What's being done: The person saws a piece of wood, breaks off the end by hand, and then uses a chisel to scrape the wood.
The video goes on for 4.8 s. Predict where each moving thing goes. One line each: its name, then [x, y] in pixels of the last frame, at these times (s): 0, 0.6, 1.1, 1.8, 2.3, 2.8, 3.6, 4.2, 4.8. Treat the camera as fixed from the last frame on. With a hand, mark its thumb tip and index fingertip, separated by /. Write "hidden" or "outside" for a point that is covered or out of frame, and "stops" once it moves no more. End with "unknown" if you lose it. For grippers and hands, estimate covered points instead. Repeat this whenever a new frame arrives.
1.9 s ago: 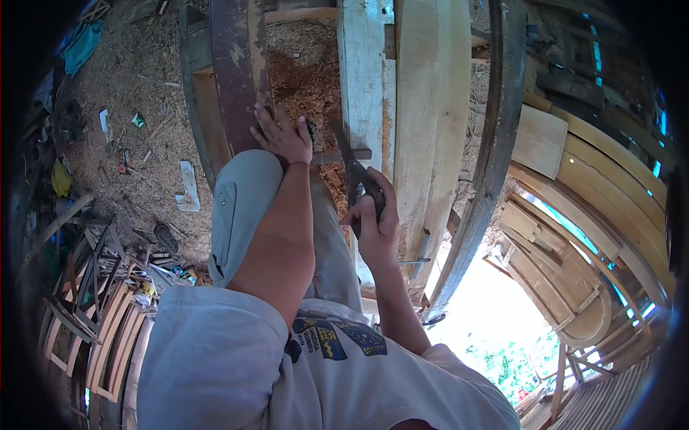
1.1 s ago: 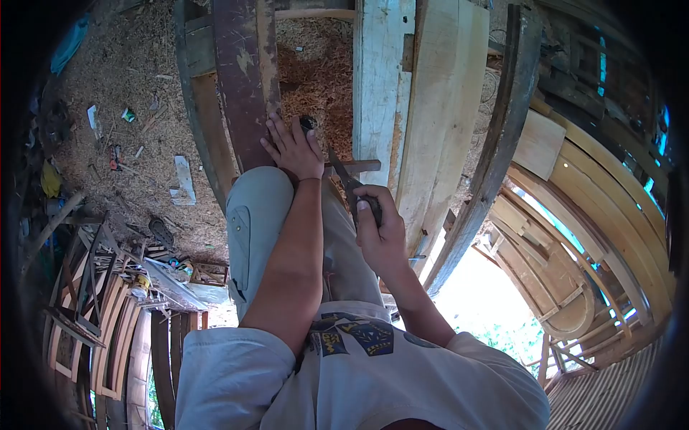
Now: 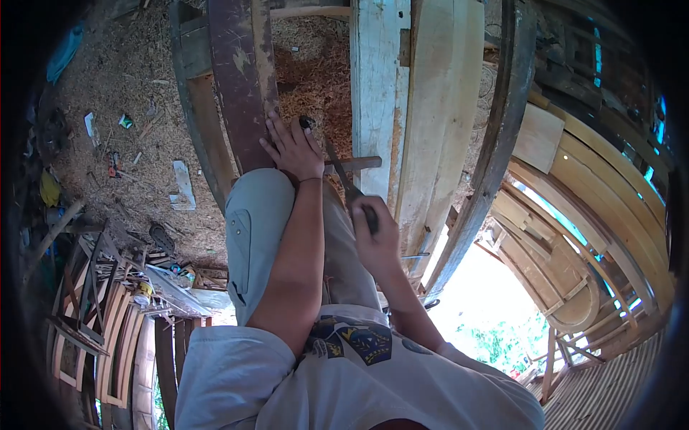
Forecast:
hand saw with black handle: [349, 187] [351, 188] [348, 187] [341, 168] [362, 210] [428, 143] [422, 149] stops
long brown wood strip: [329, 166] [328, 165] [330, 164] [328, 166] [328, 166] [326, 164] [291, 182] [270, 194] [253, 202]
left hand: [306, 125]/[292, 113] [305, 126]/[294, 116] [305, 125]/[295, 118] [304, 126]/[297, 124] [303, 126]/[297, 122] [308, 125]/[301, 120] [305, 183]/[297, 173] [277, 203]/[275, 193] [264, 209]/[253, 199]
right hand: [359, 202]/[359, 197] [359, 206]/[359, 202] [354, 210]/[355, 201] [350, 202]/[351, 192] [365, 244]/[367, 237] [396, 184]/[401, 166] [338, 194]/[340, 183] [316, 206]/[316, 193] [299, 213]/[299, 198]

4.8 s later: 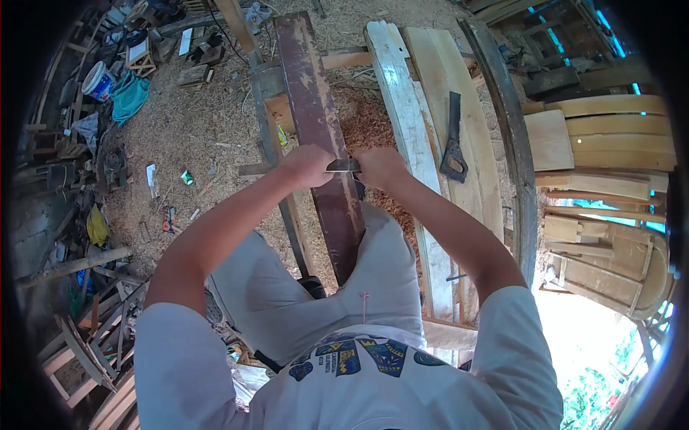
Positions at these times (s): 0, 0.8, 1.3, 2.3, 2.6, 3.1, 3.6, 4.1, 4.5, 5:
long brown wood strip: [321, 166] [321, 162] [326, 172] [337, 183] [334, 190] stops
left hand: [331, 172]/[321, 167] [342, 167]/[323, 157] [336, 167]/[321, 162] [294, 158]/[289, 167] [292, 171]/[287, 183] [294, 177]/[290, 187] [295, 170]/[290, 179] [295, 172]/[291, 179] [296, 171]/[290, 178] [297, 170]/[290, 188]
right hand: [363, 172]/[361, 162] [367, 169]/[375, 162] [365, 179]/[370, 167] [383, 184]/[383, 183] [376, 187]/[377, 186] [375, 190]/[376, 187] [375, 188]/[375, 188] [373, 190]/[373, 190] [371, 194]/[370, 192] [369, 196]/[369, 184]

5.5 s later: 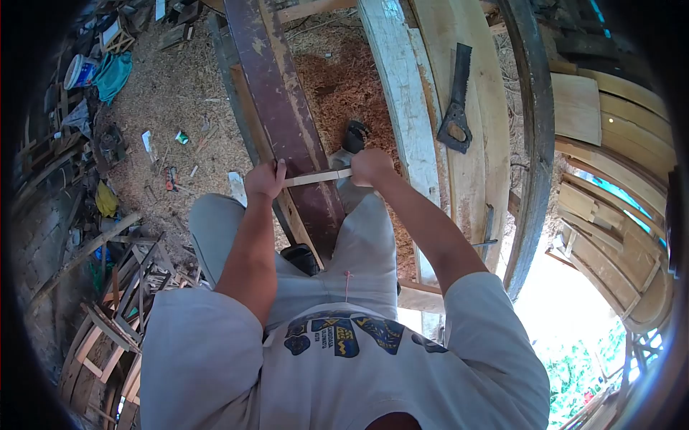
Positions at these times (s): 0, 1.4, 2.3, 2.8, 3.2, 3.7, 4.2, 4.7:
long brown wood strip: [317, 177] [313, 178] [311, 179] [310, 176] [313, 180] [312, 181] [284, 188] [309, 153]
short brown wood piece: hidden hidden hidden hidden hidden hidden [355, 161] [378, 141]
left hand: [282, 158]/[274, 170] [280, 161]/[272, 171] [278, 171]/[270, 181] [276, 169]/[271, 175] [279, 171]/[273, 176] [279, 173]/[275, 178] [263, 180]/[263, 180] [277, 139]/[286, 149]
right hand: [360, 173]/[362, 169] [352, 179]/[356, 173] [356, 178]/[360, 173] [353, 180]/[358, 174] [352, 181]/[356, 171] [352, 181]/[352, 177] [347, 168]/[352, 157] [370, 152]/[373, 137]

